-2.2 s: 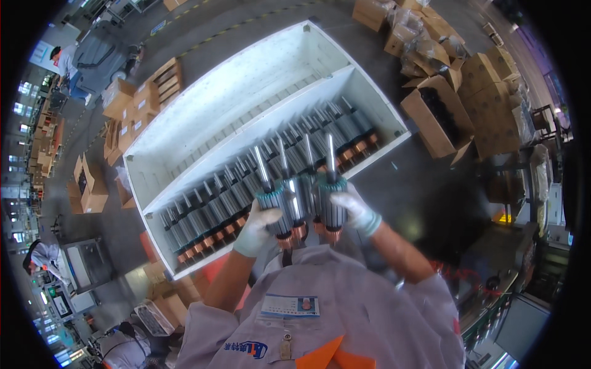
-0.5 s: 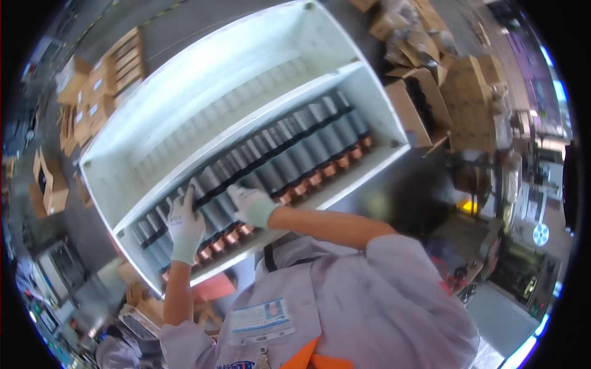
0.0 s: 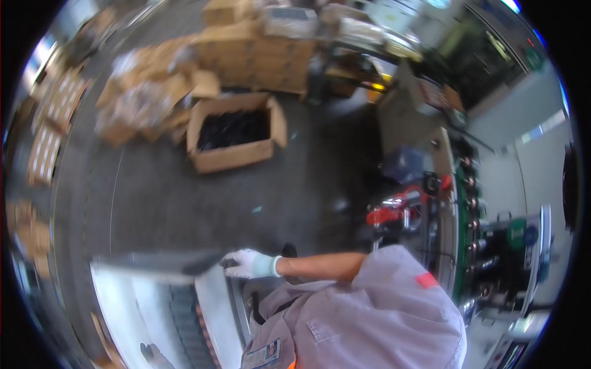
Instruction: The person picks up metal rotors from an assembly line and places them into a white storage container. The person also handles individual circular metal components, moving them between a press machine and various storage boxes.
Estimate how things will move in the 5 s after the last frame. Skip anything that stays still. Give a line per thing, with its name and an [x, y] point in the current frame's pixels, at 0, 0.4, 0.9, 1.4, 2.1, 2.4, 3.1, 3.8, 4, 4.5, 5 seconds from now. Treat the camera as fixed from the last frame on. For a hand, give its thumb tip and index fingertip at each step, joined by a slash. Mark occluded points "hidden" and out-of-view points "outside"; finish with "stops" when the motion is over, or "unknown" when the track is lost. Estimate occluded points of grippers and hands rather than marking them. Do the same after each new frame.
copper commutator ring: hidden hidden hidden hidden [438, 63] [457, 79] [458, 86] stops
metal rotor with shaft: hidden hidden [466, 83] [466, 83] [472, 87] [451, 77] [473, 181] hidden hidden hidden hidden
left hand: [153, 344]/[141, 342] [279, 130]/[276, 126] [431, 91]/[432, 91] [438, 101]/[441, 102] [437, 61]/[436, 63] [456, 79]/[457, 78] [460, 88]/[462, 87] [454, 87]/[461, 93] [458, 92]/[461, 92] [456, 91]/[462, 96] [454, 86]/[460, 92]
right hand: [227, 273]/[223, 264] [339, 148]/[337, 147] [415, 101]/[423, 102] [425, 96]/[430, 96] [468, 82]/[473, 90] [447, 76]/[454, 81] [463, 173]/[474, 189] [441, 76]/[446, 78] [441, 75]/[446, 77] [441, 73]/[444, 76] [450, 79]/[451, 83]

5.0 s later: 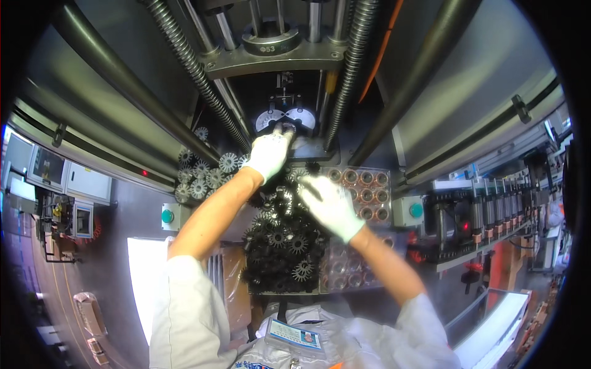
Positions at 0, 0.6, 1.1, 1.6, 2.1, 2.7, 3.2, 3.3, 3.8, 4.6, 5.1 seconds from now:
copper commutator ring: [286, 131] [292, 131] [293, 130] [290, 130] [293, 130] [293, 130] [289, 130] [290, 130] [288, 129] [286, 124] [352, 254]
left hand: [279, 145]/[290, 126] [285, 123]/[289, 130] [286, 122]/[287, 129] [280, 124]/[281, 133] [295, 135]/[289, 126] [295, 126]/[284, 130] [281, 127]/[283, 139] [284, 125]/[284, 137] [283, 126]/[284, 136] [292, 131]/[284, 125] [343, 252]/[341, 261]
right hand: [303, 193]/[305, 184] [296, 129]/[296, 144] [296, 125]/[296, 144] [292, 125]/[296, 145] [299, 132]/[301, 141] [300, 135]/[300, 139] [294, 126]/[297, 138] [294, 127]/[296, 141] [291, 126]/[292, 144] [380, 211]/[370, 213] [356, 277]/[363, 229]

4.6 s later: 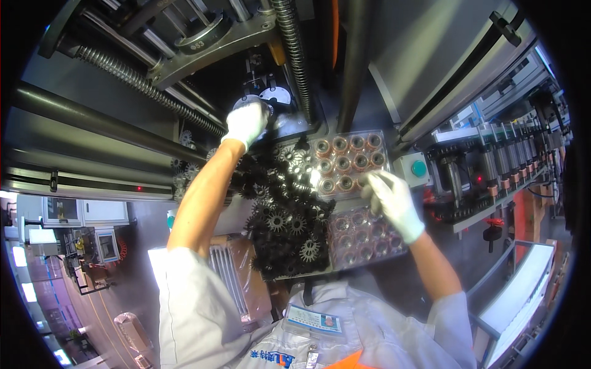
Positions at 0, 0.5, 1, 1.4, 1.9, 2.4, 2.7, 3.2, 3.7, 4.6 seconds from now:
copper commutator ring: [261, 108] [341, 231] [357, 298] [305, 295] [274, 298] [267, 313] [266, 307] hidden hidden hidden
copper commutator ring: hidden [394, 208] [394, 208] [394, 208] [394, 208] [394, 208] [394, 208] [394, 208] [388, 206] [263, 107]
left hand: [269, 114]/[261, 110] [327, 231]/[330, 241] [347, 312]/[352, 291] [305, 297]/[305, 296] [276, 296]/[272, 298] [269, 310]/[265, 316] [270, 304]/[266, 307] [320, 300]/[315, 296] [388, 219]/[387, 209] [271, 107]/[267, 109]
right hand: [371, 177]/[362, 181] [353, 254]/[351, 202] [363, 312]/[354, 281] [365, 301]/[358, 291] [359, 282]/[355, 275] [371, 276]/[368, 270] [369, 283]/[367, 277] [375, 289]/[372, 281] [401, 236]/[404, 218] [380, 231]/[384, 213]

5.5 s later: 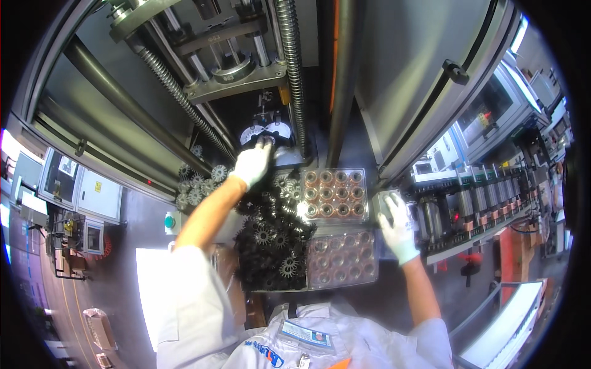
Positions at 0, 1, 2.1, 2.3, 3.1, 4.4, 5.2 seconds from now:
slotted steel rotor core: hidden hidden hidden hidden [200, 203] [224, 165] [256, 117]
black plastic star end cap: hidden hidden hidden hidden [279, 213] [263, 119] hidden
left hand: [265, 156]/[267, 140] [262, 142]/[268, 149] [165, 218]/[161, 205] [169, 220]/[168, 209] [215, 217]/[212, 204] [227, 177]/[212, 169] [259, 126]/[256, 114]
right hand: [381, 218]/[388, 198] [272, 146]/[276, 158] [388, 203]/[387, 193] [387, 202]/[387, 193] [283, 227]/[282, 223] [271, 113]/[268, 102] [276, 220]/[271, 208]

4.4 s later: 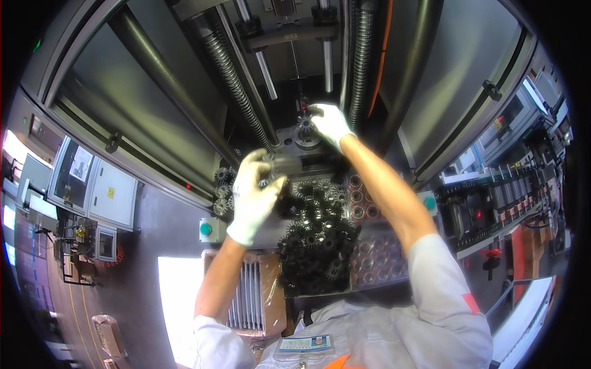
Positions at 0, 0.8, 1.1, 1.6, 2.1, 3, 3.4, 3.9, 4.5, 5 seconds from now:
slotted steel rotor core: [281, 166] [303, 121] hidden hidden hidden hidden hidden hidden hidden hidden
black plastic star end cap: hidden hidden [288, 209] [289, 213] [310, 127] [304, 120] hidden hidden hidden hidden
steel shaft: hidden hidden hidden hidden [231, 274] [256, 170] [284, 68] [264, 49] hidden hidden
empty clear plastic tray: [380, 259] [380, 259] [380, 259] [380, 259] [380, 259] [380, 259] [380, 259] [380, 259] [380, 259] [412, 287]
left hand: [283, 179]/[268, 170] [306, 129]/[302, 118] [290, 165]/[280, 142] [256, 270]/[251, 258] [240, 276]/[234, 272] [272, 191]/[271, 186] [289, 66]/[283, 82] [272, 51]/[270, 55] [353, 287]/[349, 274] [350, 269]/[346, 256]
right hand: [316, 118]/[312, 107] [325, 221]/[319, 210] [289, 216]/[290, 208] [296, 213]/[290, 209] [321, 134]/[314, 125] [319, 129]/[307, 117] [401, 228]/[397, 217] [446, 222]/[447, 208] [417, 233]/[425, 216] [430, 286]/[429, 277]

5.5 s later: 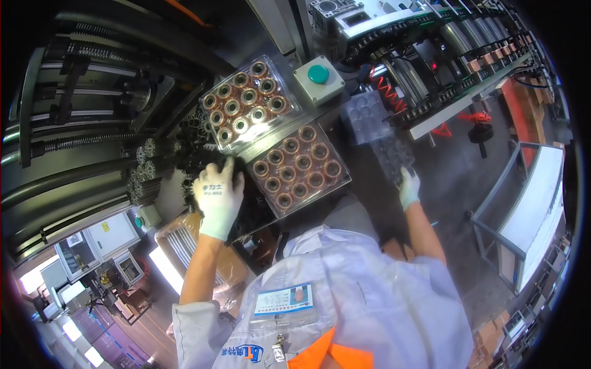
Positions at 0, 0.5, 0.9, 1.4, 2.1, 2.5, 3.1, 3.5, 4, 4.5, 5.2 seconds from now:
empty clear plastic tray: [394, 159] [365, 117] [364, 114] [364, 114] [364, 114] hidden hidden hidden hidden hidden hidden
clear tray of copper commutators: [247, 102] [247, 102] [247, 102] [247, 103] [279, 143] [300, 156] [267, 188] stops
copper commutator ring: hidden hidden hidden hidden hidden hidden hidden [279, 317] [271, 314] [263, 269] [213, 221]
pair of slotted steel rotor cores: hidden hidden hidden hidden hidden hidden hidden [244, 316] [231, 328] [151, 216] [145, 210]
metal rotor with shaft: hidden hidden hidden hidden hidden hidden hidden hidden hidden [131, 123] [143, 89]
left hand: [237, 175]/[229, 158] [221, 173]/[208, 161] [226, 156]/[211, 138] [234, 149]/[228, 134] [265, 193]/[263, 178] [294, 198]/[286, 190] [279, 260]/[273, 246] [285, 319]/[282, 317] [277, 317]/[272, 314] [267, 277]/[261, 270] [211, 227]/[214, 218]
right hand: [402, 167]/[402, 165] [377, 135]/[380, 134] [361, 143]/[362, 129] [289, 108]/[295, 99] [335, 151]/[333, 132] [353, 157]/[354, 135] [227, 302]/[215, 314] [245, 304]/[254, 310] [247, 321]/[241, 324] [166, 227]/[159, 215] [145, 99]/[150, 74]

